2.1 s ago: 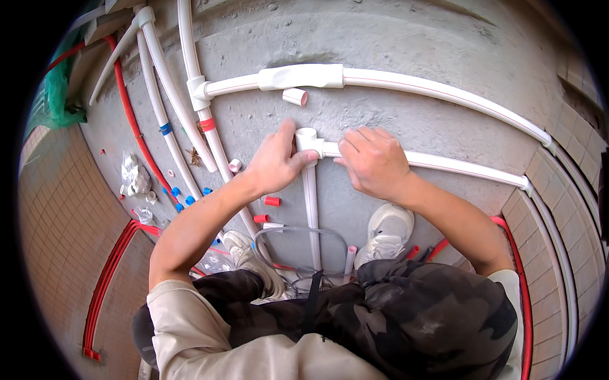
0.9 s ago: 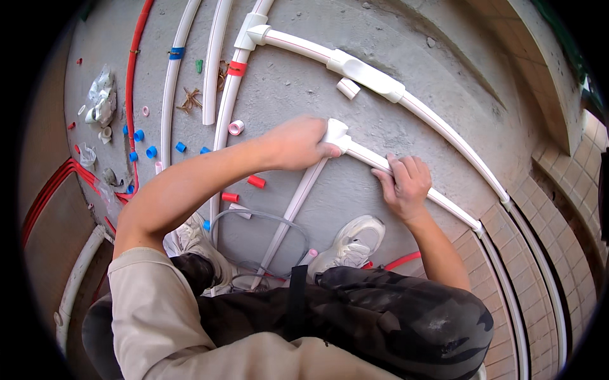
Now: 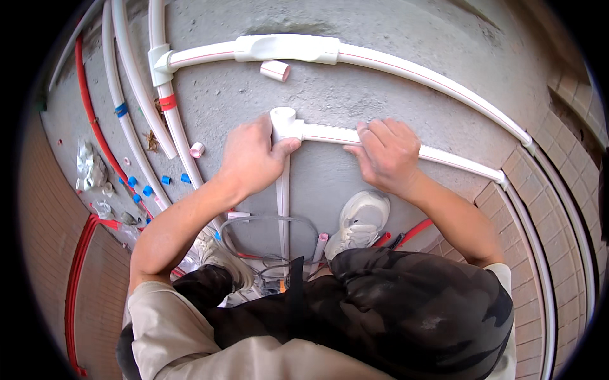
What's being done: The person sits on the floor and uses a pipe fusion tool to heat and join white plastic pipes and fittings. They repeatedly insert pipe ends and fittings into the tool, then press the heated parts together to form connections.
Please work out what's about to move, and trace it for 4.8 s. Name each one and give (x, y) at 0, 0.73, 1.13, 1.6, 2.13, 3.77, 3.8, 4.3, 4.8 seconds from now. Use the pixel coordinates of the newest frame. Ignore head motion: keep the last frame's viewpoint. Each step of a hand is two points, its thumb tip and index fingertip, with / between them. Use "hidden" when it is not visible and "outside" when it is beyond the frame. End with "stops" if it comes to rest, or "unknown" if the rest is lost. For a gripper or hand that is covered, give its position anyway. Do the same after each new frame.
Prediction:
white pipe assembly with tee fitting: (287, 126) (281, 127) (288, 121) (297, 121) (300, 123) (284, 153) (284, 152) (284, 156) (287, 159)
left hand: (294, 142)/(271, 136) (289, 139)/(259, 137) (302, 137)/(275, 125) (291, 151)/(276, 132) (292, 152)/(277, 133) (291, 124)/(310, 148) (289, 123)/(310, 148) (299, 129)/(310, 148) (296, 134)/(305, 149)
right hand: (355, 151)/(360, 132) (346, 148)/(357, 145) (349, 144)/(363, 138) (342, 144)/(353, 138) (345, 144)/(356, 141) (342, 167)/(363, 156) (342, 167)/(364, 157) (362, 160)/(383, 159) (356, 168)/(376, 163)

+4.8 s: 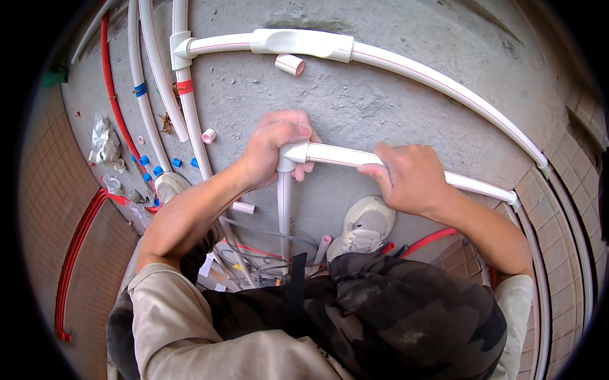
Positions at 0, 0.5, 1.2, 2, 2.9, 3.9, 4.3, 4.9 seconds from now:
white pipe assembly with tee fitting: (294, 154) (293, 132) (297, 125) (306, 117) (298, 119) (298, 124) (290, 135) (299, 135)
left hand: (304, 128)/(314, 146) (316, 132)/(304, 131) (301, 144)/(294, 132) (305, 148)/(289, 133) (317, 134)/(294, 129) (318, 127)/(296, 121) (132, 101)/(119, 94) (96, 158)/(83, 139)
right hand: (363, 171)/(385, 168) (368, 166)/(388, 158) (396, 157)/(404, 135) (499, 156)/(496, 169) (355, 145)/(359, 130) (315, 134)/(325, 114) (311, 134)/(326, 121) (346, 128)/(355, 105)

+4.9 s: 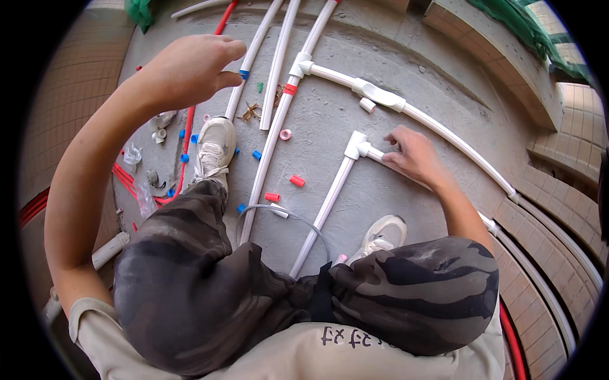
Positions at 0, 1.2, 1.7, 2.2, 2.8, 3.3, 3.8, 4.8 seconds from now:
L-shaped white pipe with elbow: (279, 57) (284, 51) (288, 25) (381, 12) (392, 45) (386, 79) (392, 68) (387, 70)
left hand: (231, 78)/(230, 58) (284, 64)/(285, 60) (269, 72)/(271, 69) (333, 85)/(336, 78) (382, 57)/(384, 57) (382, 85)/(380, 84) (384, 77)/(383, 74) (385, 76)/(382, 74)
right hand: (385, 155)/(392, 144) (230, 221)/(229, 229) (254, 140)/(285, 123) (278, 150)/(292, 150) (291, 210)/(294, 213) (210, 217)/(213, 219) (235, 177)/(237, 184) (267, 180)/(269, 182)

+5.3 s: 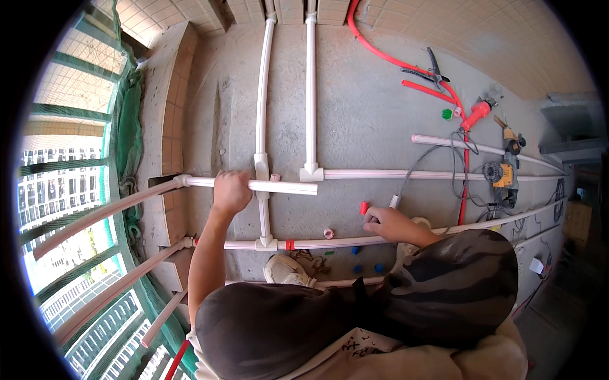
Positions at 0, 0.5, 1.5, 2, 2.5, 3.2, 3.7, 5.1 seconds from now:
L-shaped white pipe with elbow: (243, 184) (275, 224) (234, 178) (233, 182) (232, 181) (233, 180) (233, 179) (212, 176)
left hand: (245, 183)/(245, 185) (285, 225)/(284, 226) (240, 178)/(240, 181) (238, 182)/(238, 184) (237, 179)/(236, 181) (235, 178)/(235, 182) (234, 179)/(233, 181) (210, 183)/(208, 173)
right hand: (366, 227)/(369, 224) (362, 228)/(363, 221) (330, 185)/(331, 177) (310, 187)/(311, 184) (316, 186)/(318, 179) (327, 181)/(329, 169) (329, 183)/(331, 171) (496, 193)/(494, 194)

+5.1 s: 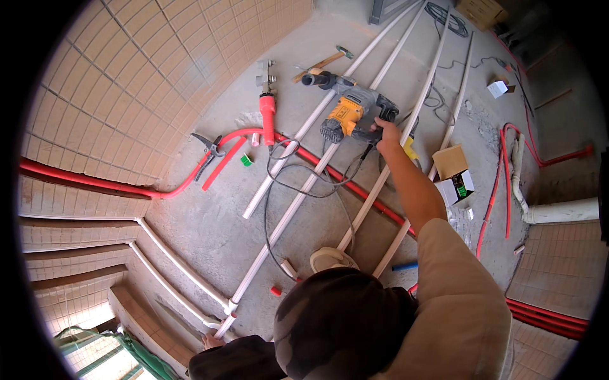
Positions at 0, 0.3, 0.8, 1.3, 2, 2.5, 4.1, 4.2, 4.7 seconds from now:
white pipe assembly with tee fitting: (230, 307) (230, 307) (230, 307) (230, 307) (230, 307) (239, 297) stops
yellow and grey hammer drill: (352, 109) (344, 102) (335, 66) (322, 71) (316, 78) stops
left hand: (218, 341)/(212, 337) (217, 339)/(211, 335) (220, 345)/(216, 342) (222, 348)/(215, 341) (259, 362)/(255, 359) (245, 333)/(237, 329) (244, 301)/(239, 299) (243, 303)/(238, 301) (244, 307)/(239, 301)
right hand: (377, 116)/(377, 119) (368, 102)/(369, 101) (358, 67)/(362, 69) (338, 87)/(341, 92) (252, 288)/(245, 285) (259, 273)/(252, 270) (255, 232)/(252, 222) (256, 226)/(254, 216) (230, 150)/(232, 138)

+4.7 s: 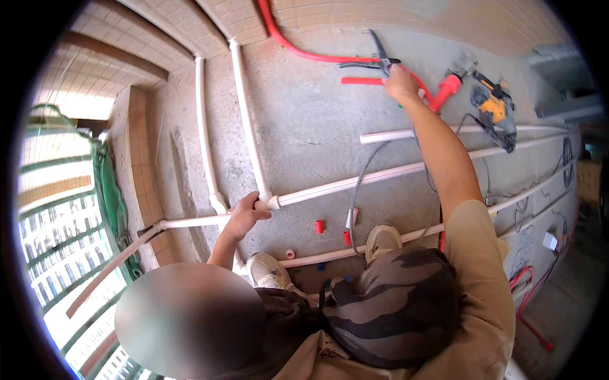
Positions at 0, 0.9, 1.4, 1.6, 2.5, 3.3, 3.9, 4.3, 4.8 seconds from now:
white pipe assembly with tee fitting: (268, 202) (272, 204) (272, 202) (282, 199) stops
L-shaped white pipe with elbow: (207, 221) (212, 221) (212, 220) (217, 219) (220, 221) (213, 224) (188, 226) stops
grey pipe cutter: (381, 61) (312, 152) (314, 159) (317, 174) (333, 192) stops
red pipe fusion tool: (450, 85) (450, 85) (450, 85) (450, 85) (450, 85) (450, 85) (455, 94) (486, 74) (560, 75)
left hand: (269, 215)/(267, 205) (271, 215)/(270, 204) (274, 213)/(272, 204) (285, 209)/(280, 201) (296, 207)/(284, 196) (292, 209)/(279, 199) (220, 224)/(212, 215) (260, 203)/(251, 193) (272, 213)/(271, 197)
right hand: (384, 79)/(393, 73) (341, 152)/(339, 148) (325, 159)/(325, 149) (334, 166)/(327, 160) (351, 221)/(348, 215) (403, 177)/(404, 179) (440, 91)/(442, 93) (476, 94)/(480, 85) (560, 98)/(570, 72)

